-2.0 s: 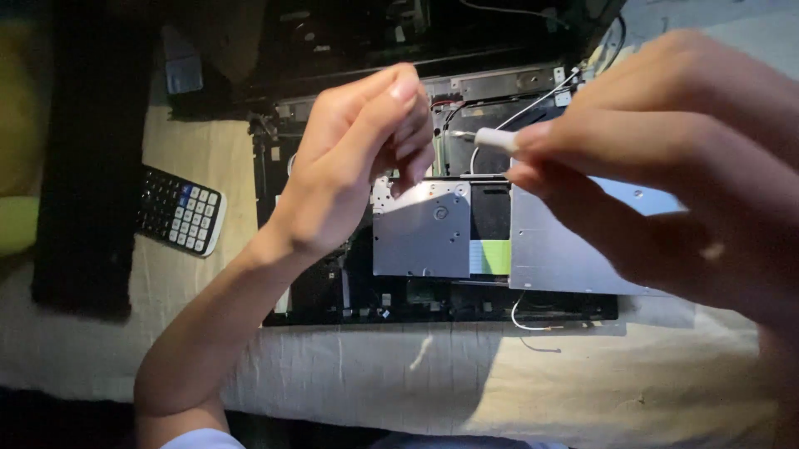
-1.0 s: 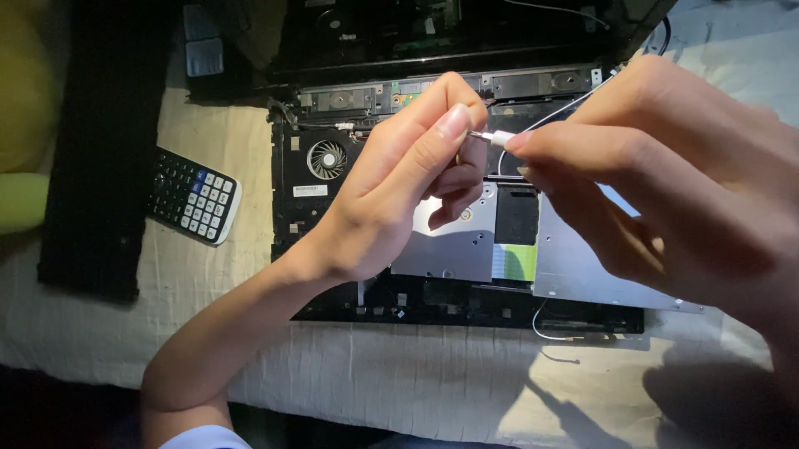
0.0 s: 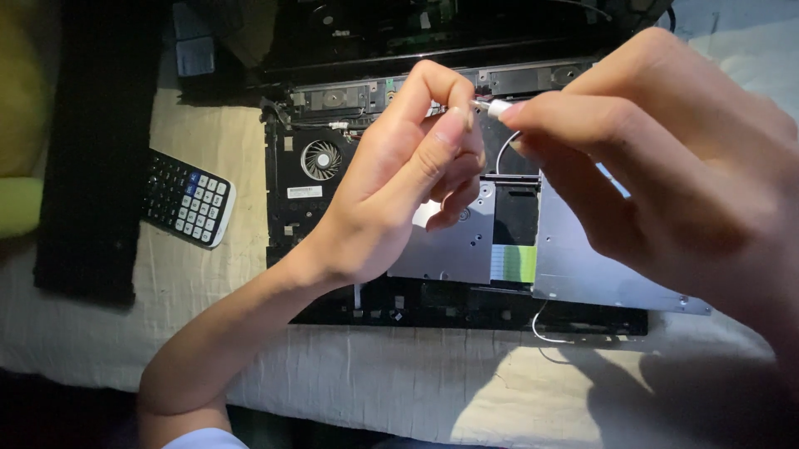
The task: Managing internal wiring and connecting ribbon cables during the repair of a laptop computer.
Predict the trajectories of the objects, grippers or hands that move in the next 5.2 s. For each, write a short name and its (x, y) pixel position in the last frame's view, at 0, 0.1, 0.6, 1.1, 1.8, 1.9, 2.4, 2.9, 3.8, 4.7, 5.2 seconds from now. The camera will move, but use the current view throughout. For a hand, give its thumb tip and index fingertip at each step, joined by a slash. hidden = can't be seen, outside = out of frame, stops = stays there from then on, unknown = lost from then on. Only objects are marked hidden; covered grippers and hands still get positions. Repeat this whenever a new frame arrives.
small white screwdriver: (504, 110) (510, 109) (502, 125) (500, 128) (523, 179) (511, 178) (498, 180) (497, 174) (502, 184) hidden hidden
tiny screw: (473, 104) (467, 101) (465, 117) (465, 123) hidden hidden hidden hidden hidden hidden hidden
left hand: (457, 116)/(457, 139) (456, 109)/(456, 132) (456, 108)/(453, 134) (456, 110)/(452, 137) (459, 171)/(457, 156) (459, 186)/(464, 168) (457, 195)/(459, 180) (487, 189)/(490, 181) (492, 190)/(518, 172) (522, 199)/(530, 153) (516, 196)/(529, 151)
right hand: (513, 144)/(504, 137) (515, 144)/(504, 136) (530, 129)/(510, 131) (529, 135)/(514, 129) (495, 193)/(526, 181) (487, 198)/(519, 181) (472, 203)/(509, 185) (472, 201)/(512, 166) (499, 187)/(523, 176) (476, 207)/(579, 194) (473, 203)/(581, 202)

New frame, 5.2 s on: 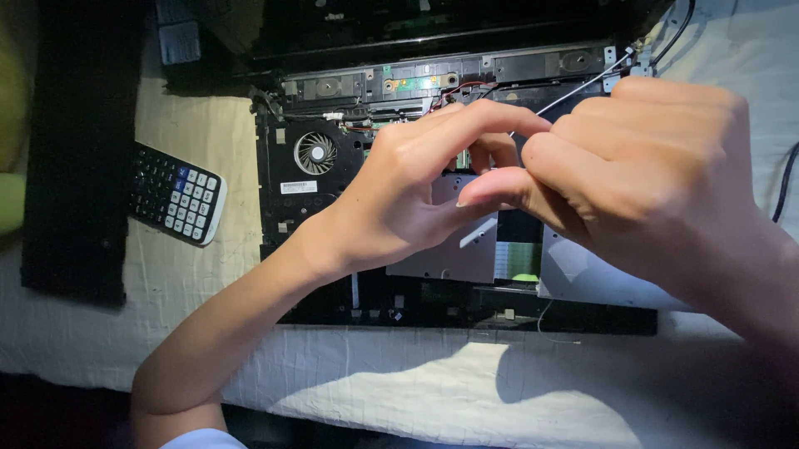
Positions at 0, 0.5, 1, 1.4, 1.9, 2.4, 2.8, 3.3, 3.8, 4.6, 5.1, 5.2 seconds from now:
small white screwdriver: hidden hidden hidden hidden (503, 188) (507, 186) (457, 132) (396, 102) (425, 127) (451, 172) (441, 161) (440, 161)
left hand: (521, 188)/(536, 139) (515, 187)/(528, 151) (512, 177)/(522, 175) (488, 172)/(516, 185) (493, 192)/(527, 165) (506, 190)/(524, 166) (482, 165)/(484, 130) (435, 140)/(420, 82) (447, 152)/(452, 114) (475, 191)/(427, 187) (478, 188)/(421, 198) (477, 189)/(422, 196)
right hand: (474, 196)/(591, 194) (474, 183)/(584, 188) (482, 210)/(587, 198) (583, 160)/(518, 176) (510, 168)/(569, 202) (473, 215)/(577, 197) (499, 180)/(586, 180) (566, 251)/(501, 213) (544, 245)/(506, 228) (531, 240)/(509, 229) (563, 200)/(513, 191) (571, 206)/(500, 193)

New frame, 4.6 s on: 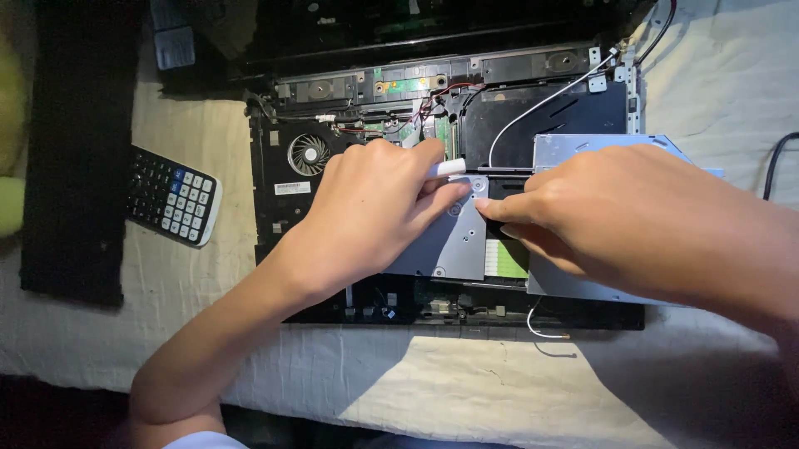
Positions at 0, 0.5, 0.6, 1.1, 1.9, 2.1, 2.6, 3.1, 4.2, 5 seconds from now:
small white screwdriver: (439, 170) (429, 160) (428, 159) (432, 154) stops
right hand: (519, 235)/(498, 226) (549, 196)/(500, 188) (556, 202)/(487, 190) (505, 236)/(511, 223) (497, 236)/(487, 196) (492, 245)/(483, 186) (507, 222)/(532, 216) (528, 210)/(529, 211) (563, 216)/(491, 192) (541, 220)/(530, 217)

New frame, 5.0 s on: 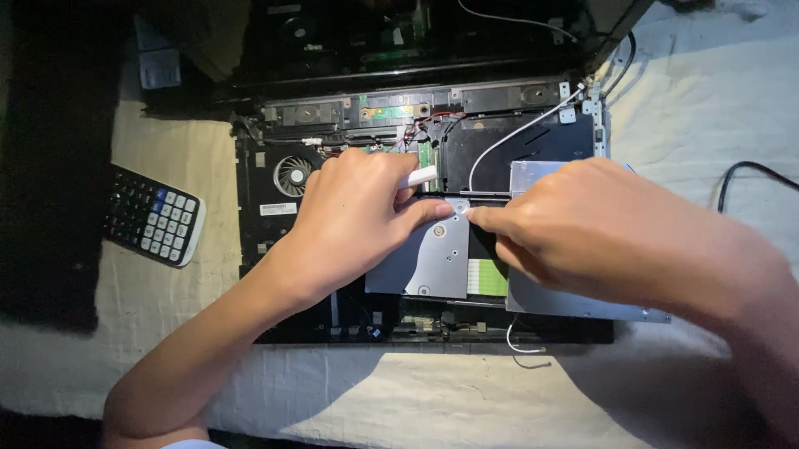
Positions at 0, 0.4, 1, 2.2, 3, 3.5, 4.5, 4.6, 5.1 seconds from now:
small white screwdriver: (413, 177) (429, 177) (482, 172) (477, 199) (477, 200) (478, 200) (479, 201) (485, 197) (474, 197)
left hand: (451, 208)/(391, 210) (447, 210)/(403, 185) (452, 212)/(401, 168) (454, 212)/(405, 174) (455, 212)/(406, 179) stops
right hand: (515, 240)/(505, 236) (449, 203)/(457, 172) (482, 168)/(494, 169) (489, 201)/(490, 197) (488, 201)/(491, 200) (492, 200)/(492, 196) (482, 206)/(506, 200) (473, 203)/(535, 206) (441, 183)/(526, 195)

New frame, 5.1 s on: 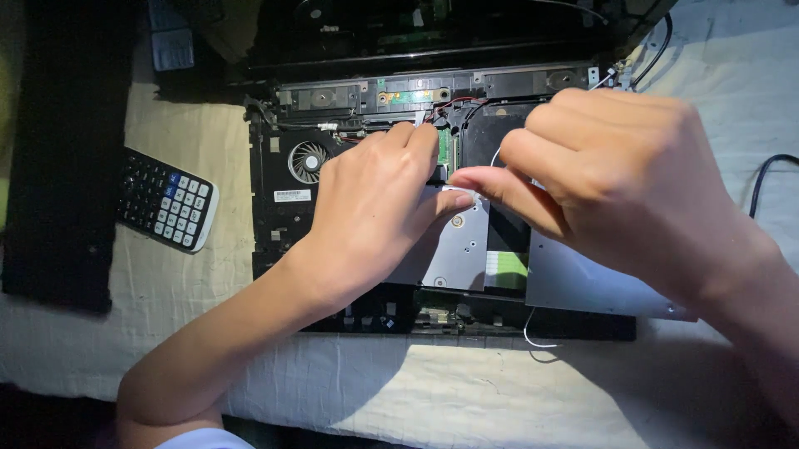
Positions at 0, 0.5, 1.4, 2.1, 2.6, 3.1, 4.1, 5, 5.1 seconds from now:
right hand: (459, 171)/(548, 184) (493, 205)/(499, 192) (463, 202)/(528, 188) (482, 193)/(490, 180) (476, 197)/(489, 173) (476, 195)/(493, 186) (489, 204)/(500, 193) (499, 200)/(498, 169) (494, 194)/(507, 165)

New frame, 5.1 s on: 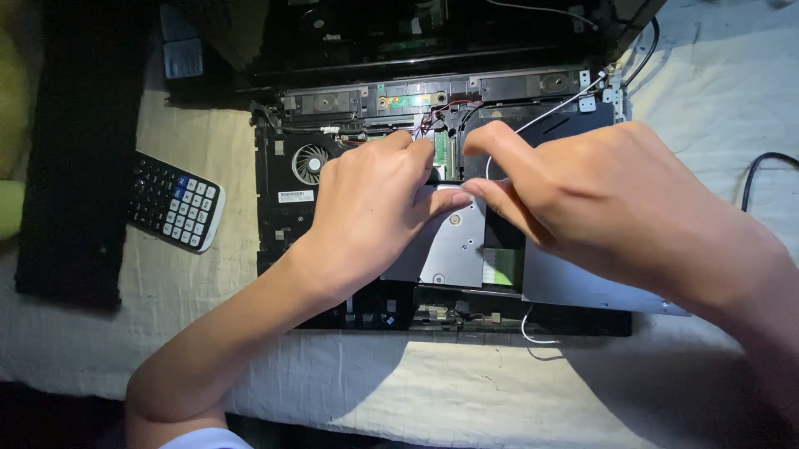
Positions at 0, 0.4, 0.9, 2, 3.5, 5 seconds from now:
small white screwdriver: hidden hidden hidden hidden (528, 164) (488, 182)
left hand: (467, 199)/(410, 178) (471, 198)/(407, 180) (473, 200)/(409, 179) (466, 201)/(415, 184) (476, 258)/(441, 174) (460, 221)/(445, 177)
right hand: (488, 192)/(500, 163) (472, 203)/(507, 172) (474, 199)/(496, 171) (476, 172)/(498, 166) (517, 139)/(535, 129) (485, 186)/(501, 189)

